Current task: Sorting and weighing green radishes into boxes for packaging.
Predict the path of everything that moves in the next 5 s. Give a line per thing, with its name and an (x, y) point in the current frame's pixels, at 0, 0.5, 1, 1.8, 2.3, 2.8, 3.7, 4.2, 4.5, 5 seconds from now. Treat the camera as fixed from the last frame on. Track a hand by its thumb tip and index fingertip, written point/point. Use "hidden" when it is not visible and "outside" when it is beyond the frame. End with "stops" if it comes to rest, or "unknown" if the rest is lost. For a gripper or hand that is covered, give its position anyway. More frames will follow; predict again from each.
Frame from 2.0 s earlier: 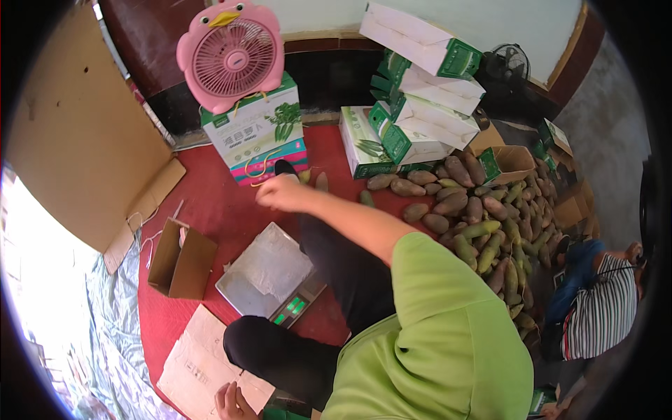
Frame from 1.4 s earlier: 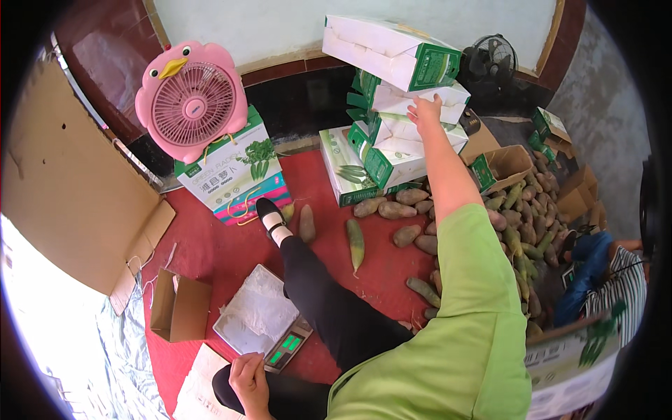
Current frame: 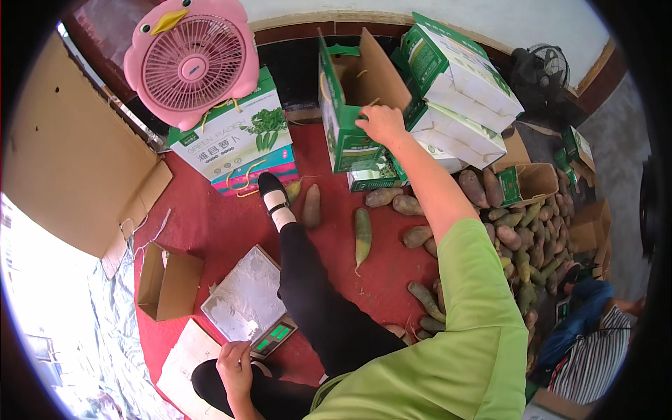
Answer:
green and white radish carton: (360, 105) (350, 108) (357, 132) (126, 300) (196, 319) (216, 310) (213, 301) (214, 305) (213, 307) (215, 310)
green radish with thin root: (362, 236) (362, 236) (362, 236) (362, 236) (362, 236) (362, 236) (362, 236) (369, 229) (362, 221) (186, 275)
left hand: (248, 348)/(247, 345) (253, 349)/(252, 345) (252, 349)/(251, 345) (238, 365)/(237, 361) (220, 372)/(213, 366) (207, 365)/(191, 350) (212, 368)/(205, 359) (212, 369)/(208, 360) stops
right hand: (359, 126)/(364, 113) (318, 114)/(333, 88) (401, 61)/(409, 63) (110, 200)/(107, 190) (249, 287)/(246, 282) (306, 239)/(301, 240) (356, 271)/(356, 259) (376, 243)/(373, 238) (380, 193)/(379, 184) (183, 231)/(170, 223)

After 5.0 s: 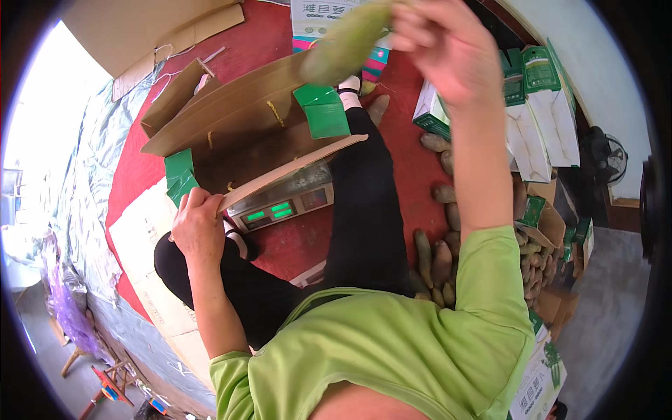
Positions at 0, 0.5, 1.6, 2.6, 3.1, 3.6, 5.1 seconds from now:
green and white radish carton: (255, 142) (250, 136) (261, 159) (247, 150) (237, 158) (236, 156) (262, 137)
green and white radish carton: hidden hidden hidden (533, 129) hidden hidden (486, 225)
green radish with thin root: (346, 44) hidden (288, 160) stops
tapered muddy brown radish: (377, 108) (377, 108) (380, 110) (272, 113) hidden hidden hidden
left hand: (216, 208)/(219, 198) (214, 213)/(219, 200) (213, 227)/(216, 208) (219, 218)/(223, 206) (224, 220)/(224, 219) (223, 220)/(226, 211) (211, 207)/(211, 198)
right hand: (422, 3)/outside (274, 158)/(263, 159) (367, 121)/(391, 117) (319, 127)/(287, 95) (279, 148)/(262, 156) (293, 170)/(281, 162) (516, 236)/(512, 234)

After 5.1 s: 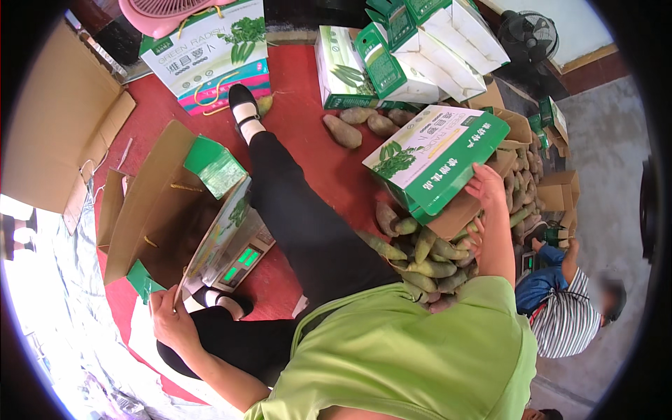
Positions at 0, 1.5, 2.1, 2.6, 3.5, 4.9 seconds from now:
green and white radish carton: (441, 168) (336, 22) (299, 63) (292, 55) stops
muddy brown radish: (342, 131) (342, 131) (342, 131) (342, 131) (346, 159) (208, 200)
right hand: (477, 162)/(473, 161) outside (317, 49)/(317, 50) (350, 146)/(357, 129) (348, 169)/(354, 172) (238, 126)/(230, 108)

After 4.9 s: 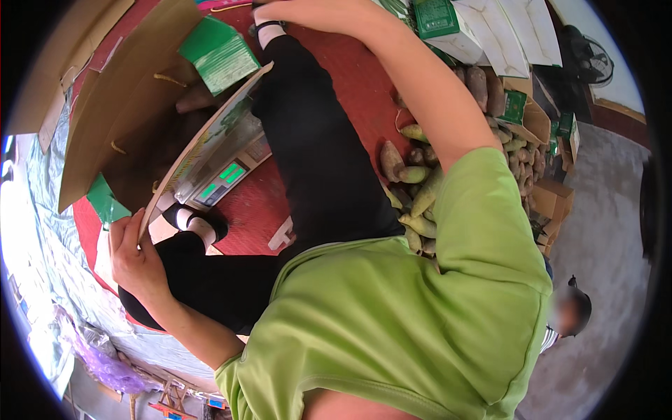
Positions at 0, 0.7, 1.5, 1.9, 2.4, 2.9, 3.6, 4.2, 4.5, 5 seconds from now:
green and white radish carton: (168, 121) (161, 121) (151, 135) (150, 133) (156, 129) (166, 124) (159, 128) (149, 135) (147, 151) (156, 128)
plump muddy brown radish: (392, 161) (389, 160) (379, 79) (144, 60) hidden hidden hidden hidden hidden hidden
long green radish: hidden hidden hidden hidden hidden (413, 173) (419, 157) outside (127, 100) (152, 167)
right hand: (262, 9)/outside (384, 155)/(398, 144) (379, 81)/(389, 61) (181, 50)/outside (238, 6)/(230, 0) (410, 156)/(406, 140) (417, 161)/(415, 141) outside (114, 141)/(62, 104) (271, 22)/outside

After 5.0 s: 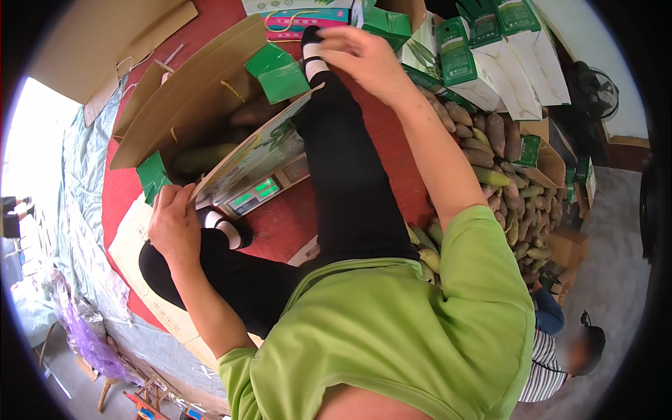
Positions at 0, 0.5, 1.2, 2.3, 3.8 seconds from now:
long green radish: hidden hidden hidden (359, 46) (221, 136)
right hand: (325, 56)/(321, 36) (368, 178)/(373, 173) (319, 155)/(330, 147) (386, 80)/(385, 43) (403, 174)/(401, 173)

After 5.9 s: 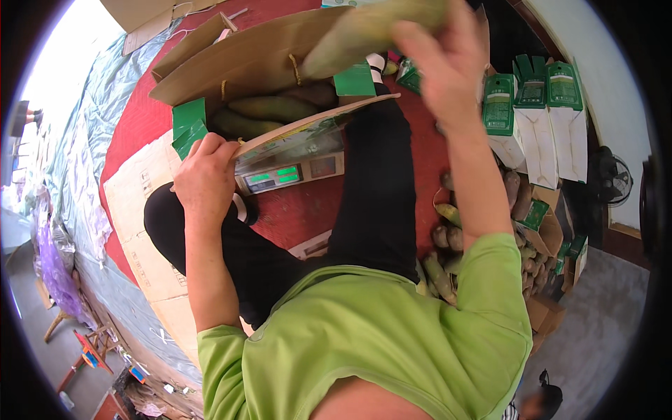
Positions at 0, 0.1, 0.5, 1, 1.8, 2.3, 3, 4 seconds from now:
green and white radish carton: (273, 94) (270, 102) (274, 99) (289, 103) (283, 101) (275, 92) (265, 94) (279, 114)
muddy green radish: (370, 35) (307, 52) hidden hidden hidden (301, 116) (301, 116) hidden
yellow-green radish: hidden hidden hidden (417, 268) (413, 264) (436, 225) (288, 62) hidden
left hand: (228, 157)/(233, 150) (228, 157)/(234, 149) (224, 155)/(230, 146) (222, 147)/(222, 138) (238, 160)/(237, 150) (252, 173)/(251, 161) (250, 170)/(250, 158) (226, 144)/(221, 131)
right hand: (432, 21)/outside (315, 45)/(301, 2) (364, 74)/(362, 56) (426, 242)/(429, 238) (412, 279)/(410, 277) (459, 214)/(455, 220) (280, 4)/(278, 20) (401, 190)/(400, 185)

